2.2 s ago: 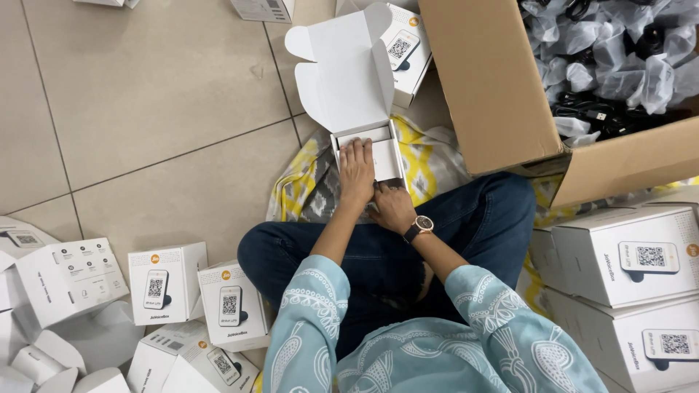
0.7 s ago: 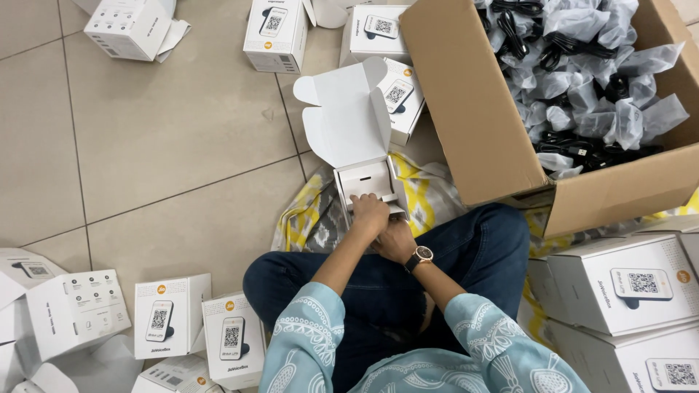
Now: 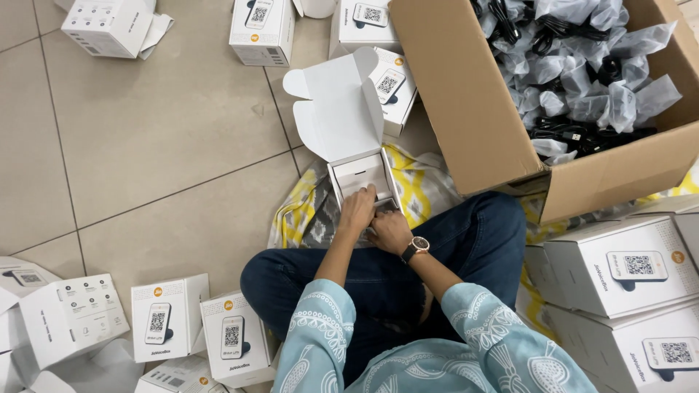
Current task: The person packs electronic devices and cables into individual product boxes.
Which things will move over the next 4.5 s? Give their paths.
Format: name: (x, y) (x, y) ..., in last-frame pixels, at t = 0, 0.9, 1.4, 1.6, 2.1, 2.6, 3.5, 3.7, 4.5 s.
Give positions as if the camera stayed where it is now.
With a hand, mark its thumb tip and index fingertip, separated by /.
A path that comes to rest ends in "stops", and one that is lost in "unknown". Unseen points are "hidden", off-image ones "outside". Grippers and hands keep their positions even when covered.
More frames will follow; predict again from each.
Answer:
adapter in translucent plastic wrap: hidden hidden hidden hidden hidden hidden (561, 112) (545, 108) (540, 89)
left hand: (369, 205)/(367, 198) (513, 152)/(518, 132) (548, 158)/(536, 136) stops
right hand: (368, 236)/(377, 227) (514, 163)/(510, 159) (563, 104)/(559, 77) (540, 114)/(533, 106) (592, 82)/(603, 80) (521, 145)/(528, 140) (591, 71)/(583, 74) (548, 92)/(554, 87) (524, 130)/(534, 134)

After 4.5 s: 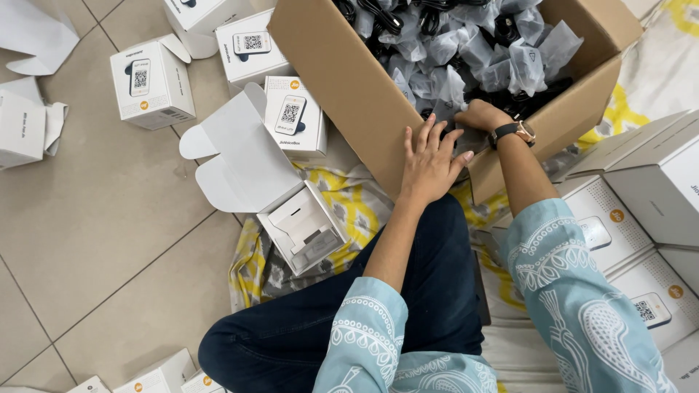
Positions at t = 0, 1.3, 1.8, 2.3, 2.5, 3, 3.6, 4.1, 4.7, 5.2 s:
white product box with hinged lid: (291, 213) (291, 213) (291, 213) (291, 213) (285, 217) (309, 214) (315, 212) (318, 211) (307, 219) (318, 210)
coiled black cable: hidden hidden (449, 84) (317, 236) (303, 226) (311, 237) (311, 237) (324, 232) stops
adapter in translucent plastic wrap: hidden (446, 112) (481, 96) (359, 254) (370, 249) (341, 234) (327, 232) (331, 253) (334, 245) (335, 244)
left hand: (470, 155)/(458, 130) (467, 156)/(455, 131) (447, 198)/(442, 169) (319, 245)/(315, 233) (308, 237)/(288, 219) (355, 267)/(328, 245) (341, 255)/(310, 234) (337, 262)/(318, 247) (346, 269)/(322, 257) (350, 258)/(321, 237)
right hand: (456, 117)/(468, 117) (442, 124)/(445, 102) (467, 80)/(484, 76) (343, 234)/(342, 208) (356, 228)/(355, 210) (328, 226)/(333, 208) (333, 248)/(331, 230) (344, 253)/(319, 233) (340, 213)/(328, 224) (333, 224)/(323, 225)

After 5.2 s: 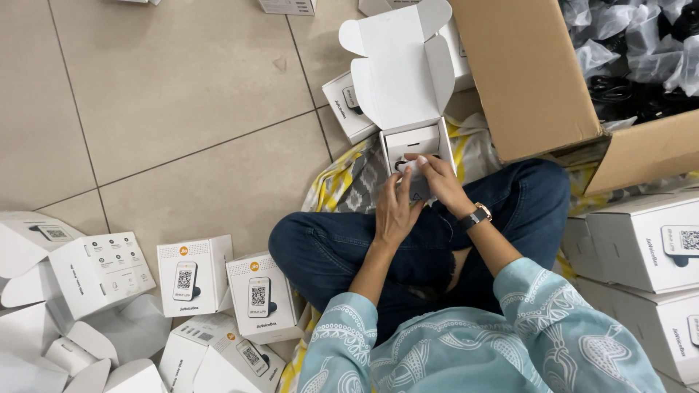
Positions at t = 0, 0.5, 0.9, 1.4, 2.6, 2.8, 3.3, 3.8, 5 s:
white product box with hinged lid: (415, 140) (416, 135) (412, 135) (411, 133) (408, 132) (408, 131) (405, 132) (407, 132) (420, 159)
adapter in translucent plastic wrap: (417, 180) (411, 177) (414, 152) (414, 155) (406, 140) hidden hidden hidden hidden
left hand: (423, 200)/(408, 168) (419, 196)/(403, 172) (415, 164)/(399, 136) (415, 163)/(406, 140) (412, 150)/(408, 152) (407, 141)/(404, 142) (406, 170)/(418, 135) (395, 110)/(378, 100) (404, 181)/(394, 160)
right hand: (420, 160)/(406, 158) (421, 162)/(415, 145) (438, 176)/(436, 156) (435, 175)/(437, 164) (433, 172)/(458, 135) (433, 171)/(446, 145) (437, 177)/(446, 138) (437, 174)/(444, 141) (447, 169)/(445, 166)

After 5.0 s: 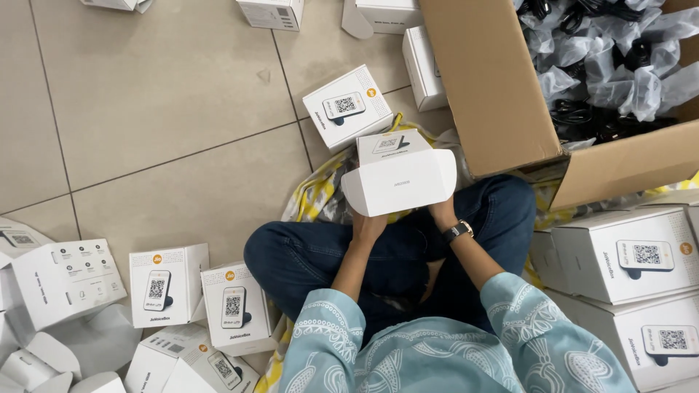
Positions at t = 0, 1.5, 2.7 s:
left hand: (382, 195)/(374, 175) (395, 196)/(366, 173) (401, 216)/(371, 198)
right hand: (426, 186)/(425, 183) (424, 175)/(430, 155) (417, 193)/(428, 181)

